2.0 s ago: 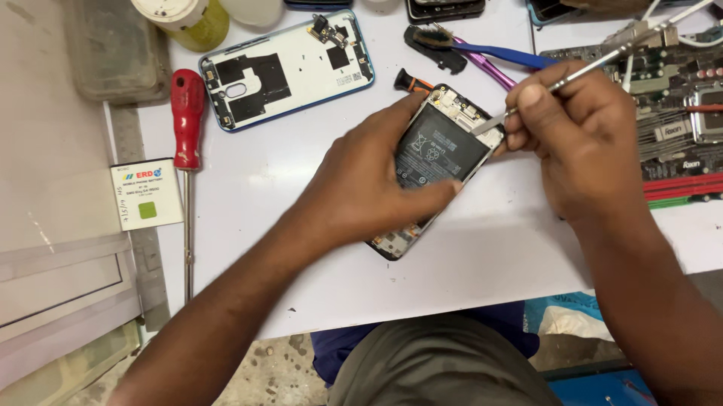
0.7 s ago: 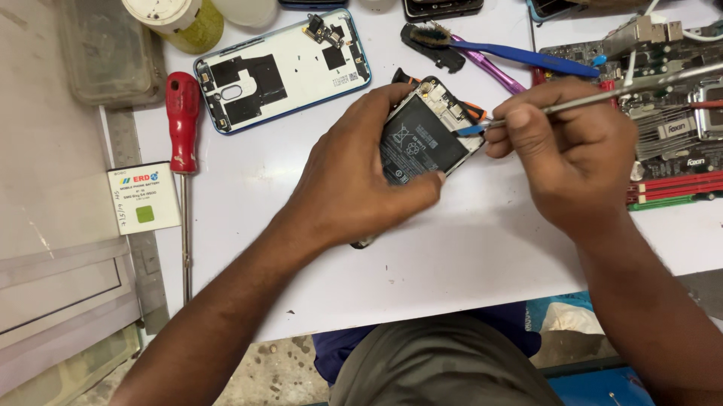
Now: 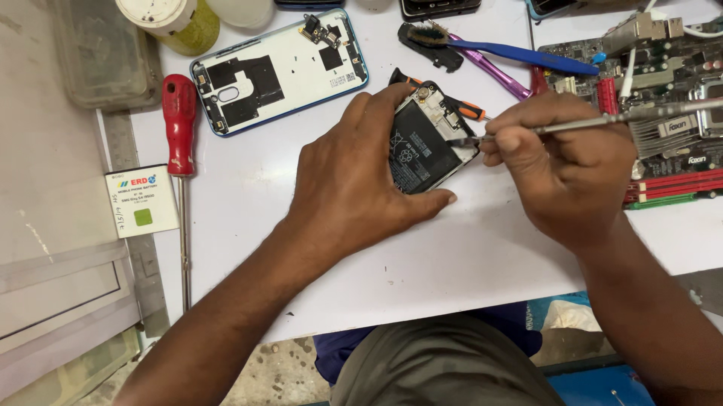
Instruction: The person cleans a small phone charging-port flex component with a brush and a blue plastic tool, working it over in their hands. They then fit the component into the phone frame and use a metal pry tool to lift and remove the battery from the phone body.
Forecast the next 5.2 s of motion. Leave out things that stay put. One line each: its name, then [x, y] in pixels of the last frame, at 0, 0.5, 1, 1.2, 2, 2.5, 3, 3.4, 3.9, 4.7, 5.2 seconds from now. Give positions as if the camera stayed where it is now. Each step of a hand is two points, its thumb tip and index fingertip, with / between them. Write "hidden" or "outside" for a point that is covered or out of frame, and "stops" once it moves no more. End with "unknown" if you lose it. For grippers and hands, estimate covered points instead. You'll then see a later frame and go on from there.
open smartphone body: [404, 160] [396, 166] [396, 170] [395, 172] [399, 166] [385, 183] [392, 196] [394, 200] stops
black phone battery: [411, 153] [407, 159] [407, 165] [406, 166] [407, 154] [409, 180] [412, 193] [401, 174] [387, 141] [448, 152] [432, 173]
long metal pry tool: [599, 122] [593, 115] [579, 84] [570, 84] [571, 77] [595, 72] [594, 71] [587, 73] [588, 99] [598, 150] [573, 176]
left hand: [439, 199]/[404, 88] [431, 197]/[393, 111] [430, 205]/[392, 126] [429, 206]/[391, 125] [441, 188]/[394, 95] [424, 216]/[421, 140] [432, 214]/[424, 170] [400, 188]/[391, 170] [390, 140]/[388, 126] [401, 112]/[429, 131] [425, 153]/[418, 166]
right hand: [503, 133]/[501, 133] [506, 130]/[500, 140] [518, 108]/[490, 144] [515, 104]/[486, 142] [521, 94]/[489, 129] [538, 82]/[509, 128] [546, 75]/[514, 123] [547, 72]/[519, 122] [546, 84]/[514, 86] [510, 131]/[489, 140] [484, 155]/[473, 163]

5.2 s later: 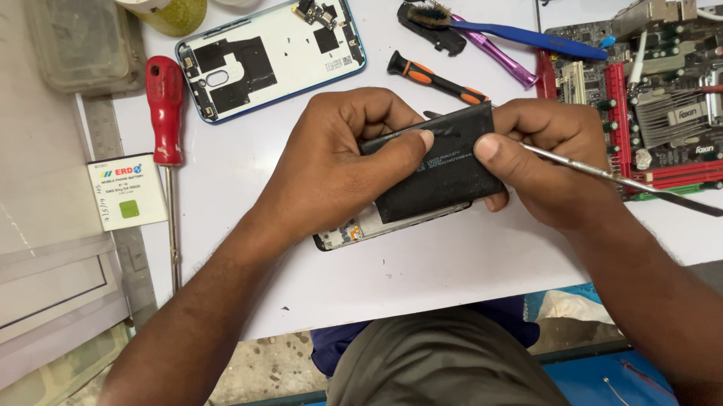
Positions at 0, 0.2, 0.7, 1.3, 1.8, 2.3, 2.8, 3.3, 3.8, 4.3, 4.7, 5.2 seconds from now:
black phone battery: [432, 162] [429, 168] [426, 173] [424, 177] [430, 177] [430, 179] [425, 182] [444, 153] [437, 159] stops
long metal pry tool: [576, 166] [566, 176] [555, 188] [554, 190] [571, 181] [568, 184] [565, 194] [590, 164] [579, 173] stops
left hand: [424, 142]/[418, 155] [435, 145]/[414, 161] [422, 159]/[439, 146] [419, 162]/[436, 153] [406, 163]/[443, 147] [411, 167]/[438, 151] [423, 162]/[431, 162] [401, 144]/[438, 125] [408, 145]/[429, 139] stops
right hand: [485, 144]/[474, 153] [478, 151]/[467, 154] [470, 160]/[460, 155] [468, 161]/[460, 159] [477, 156]/[467, 159] [476, 158]/[468, 161] [469, 163]/[463, 163] [500, 130]/[487, 143] [490, 139]/[479, 145] [490, 140]/[479, 144] stops

